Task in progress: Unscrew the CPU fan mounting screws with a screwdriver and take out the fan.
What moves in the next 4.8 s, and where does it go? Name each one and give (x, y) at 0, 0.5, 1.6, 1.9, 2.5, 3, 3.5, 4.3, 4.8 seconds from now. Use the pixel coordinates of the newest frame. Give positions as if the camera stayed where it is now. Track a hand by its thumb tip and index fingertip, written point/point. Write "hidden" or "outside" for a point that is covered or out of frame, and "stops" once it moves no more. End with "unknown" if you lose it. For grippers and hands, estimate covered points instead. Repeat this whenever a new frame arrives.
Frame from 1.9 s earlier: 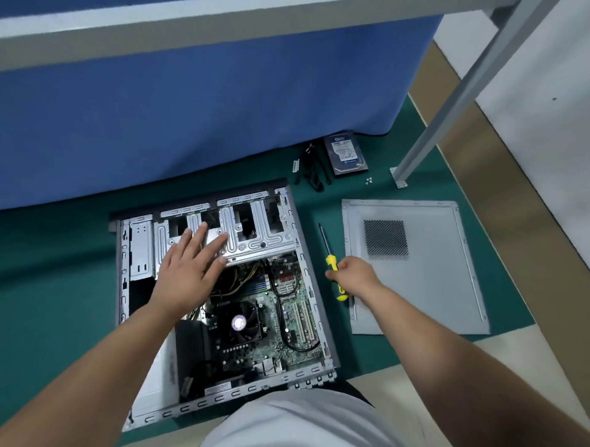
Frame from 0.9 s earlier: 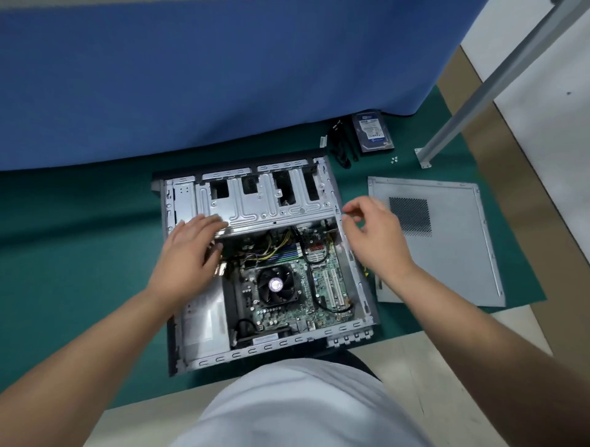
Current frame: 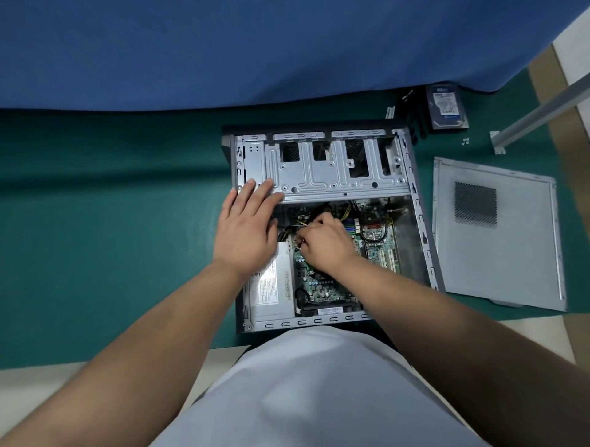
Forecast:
black CPU fan with heatsink: hidden hidden hidden hidden (339, 260) (340, 258) (386, 192) (338, 146) (330, 154)
left hand: (270, 219)/(276, 193) (270, 221)/(277, 193) (270, 222)/(278, 194) (271, 224)/(279, 195) (337, 273)/(335, 234) (335, 277)/(327, 239) (409, 226)/(378, 177) (347, 133)/(346, 151) (359, 145)/(314, 157)
right hand: (303, 245)/(298, 239) (301, 245)/(297, 244) (299, 242)/(295, 243) (304, 244)/(289, 233) (351, 285)/(348, 231) (351, 285)/(344, 235) (400, 223)/(382, 155) (358, 223)/(355, 222) (362, 228)/(360, 225)

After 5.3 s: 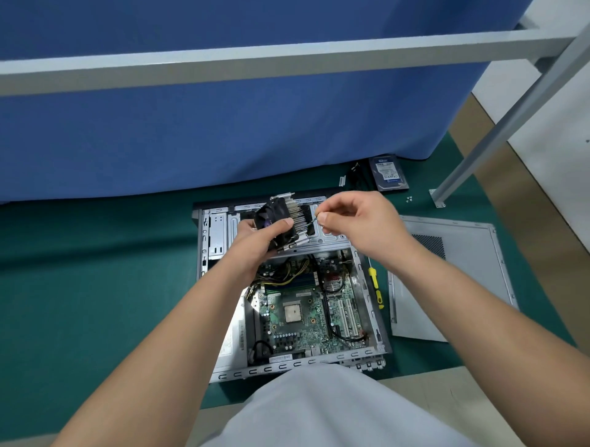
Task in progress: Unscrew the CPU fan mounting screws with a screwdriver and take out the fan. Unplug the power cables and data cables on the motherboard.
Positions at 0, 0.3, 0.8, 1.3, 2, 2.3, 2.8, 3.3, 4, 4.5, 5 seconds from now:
black CPU fan with heatsink: (280, 221) (284, 226) (302, 230) (305, 232) (323, 230) (348, 219) (382, 199) (401, 172) (387, 155) stops
left hand: (294, 220)/(268, 222) (304, 232)/(270, 222) (320, 255)/(293, 223) (324, 256)/(296, 215) (342, 252)/(312, 210) (334, 209)/(329, 218) (372, 185)/(360, 199) (323, 185)/(314, 190) (318, 189)/(306, 195) stops
right hand: (320, 216)/(318, 218) (330, 204)/(328, 204) (312, 212)/(309, 213) (327, 228)/(332, 223) (329, 229)/(329, 220) (360, 212)/(356, 204) (369, 217)/(380, 188) (393, 175)/(407, 172) (379, 155)/(399, 153) (378, 157)/(400, 152) (379, 163)/(395, 156)

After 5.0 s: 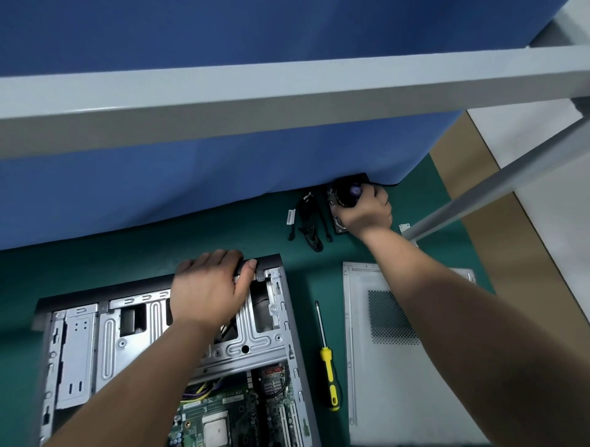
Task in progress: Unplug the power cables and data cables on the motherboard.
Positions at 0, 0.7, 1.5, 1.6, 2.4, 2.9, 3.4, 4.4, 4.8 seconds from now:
left hand: (246, 260)/(232, 267) outside/(164, 393) outside/(132, 412) outside/(127, 400) outside/(124, 399) outside/(125, 400) outside/(126, 400) outside/(125, 404) outside/(124, 406)
right hand: (334, 205)/(357, 192) (271, 417)/(278, 359) outside outside outside outside outside outside outside

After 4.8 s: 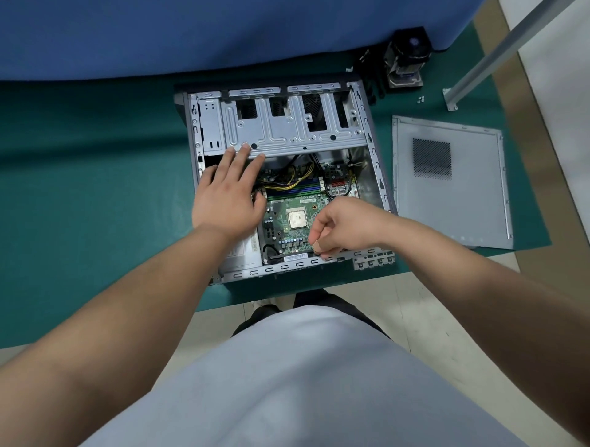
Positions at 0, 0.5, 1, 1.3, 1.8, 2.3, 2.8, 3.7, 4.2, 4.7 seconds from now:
power cable with white connector: (314, 245) (307, 244) (307, 242) (303, 252) stops
left hand: (259, 190)/(257, 154) (316, 256)/(308, 241) (317, 249)/(305, 249) (310, 256)/(306, 254) (305, 253)/(305, 255) (317, 252)/(308, 256) (341, 219)/(330, 232) (361, 241)/(356, 236) (359, 236)/(358, 241) (355, 236)/(363, 240)
right hand: (318, 250)/(314, 244) (311, 245)/(306, 241) (320, 237)/(317, 229) (328, 243)/(320, 250) (330, 242)/(320, 254) (358, 173)/(349, 162) (327, 130)/(322, 100) (321, 130)/(317, 98) stops

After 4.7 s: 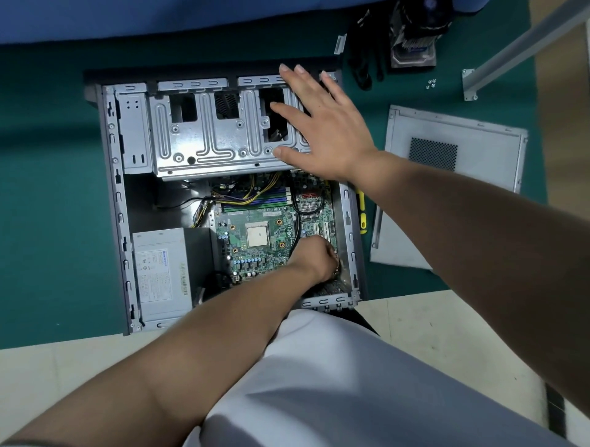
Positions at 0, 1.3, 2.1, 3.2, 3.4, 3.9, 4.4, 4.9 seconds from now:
looped black data cable: (309, 213) (309, 213) (317, 203) (320, 195) (320, 196) (320, 194) (320, 196) (324, 198)
left hand: (323, 261)/(331, 266) (320, 249)/(321, 252) (313, 203)/(317, 187) (324, 184)/(314, 183) (324, 184)/(315, 180) (322, 184)/(319, 180) (323, 184)/(320, 179) (330, 195)/(324, 191)
right hand: (277, 143)/(280, 98) (276, 145)/(279, 90) (275, 137)/(286, 73) (272, 138)/(281, 74) stops

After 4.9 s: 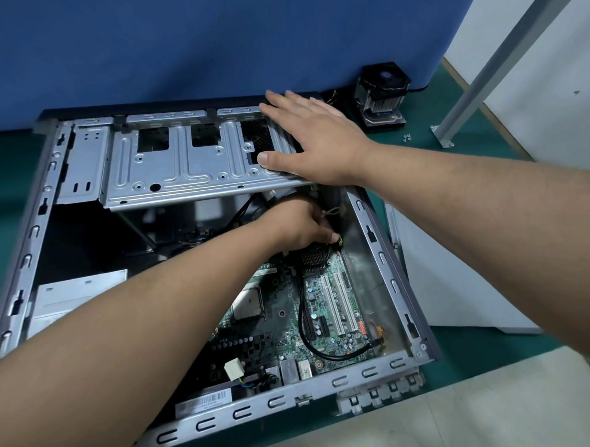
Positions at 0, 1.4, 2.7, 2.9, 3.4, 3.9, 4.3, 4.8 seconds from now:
looped black data cable: (328, 246) (320, 257) (322, 258) (322, 257) (323, 257) (325, 253) (311, 262) (311, 262)
left hand: (336, 235)/(328, 234) (317, 205)/(317, 195) (311, 215)/(322, 197) (314, 218)/(327, 199) (313, 210)/(321, 192) (318, 249)/(316, 236) (225, 257)/(239, 236) (141, 235)/(147, 195)
right hand: (259, 153)/(265, 100) (258, 155)/(263, 102) (259, 153)/(264, 100) (258, 153)/(264, 101) (259, 154)/(264, 101) (259, 155)/(265, 102) (261, 154)/(266, 103) (271, 149)/(271, 118)

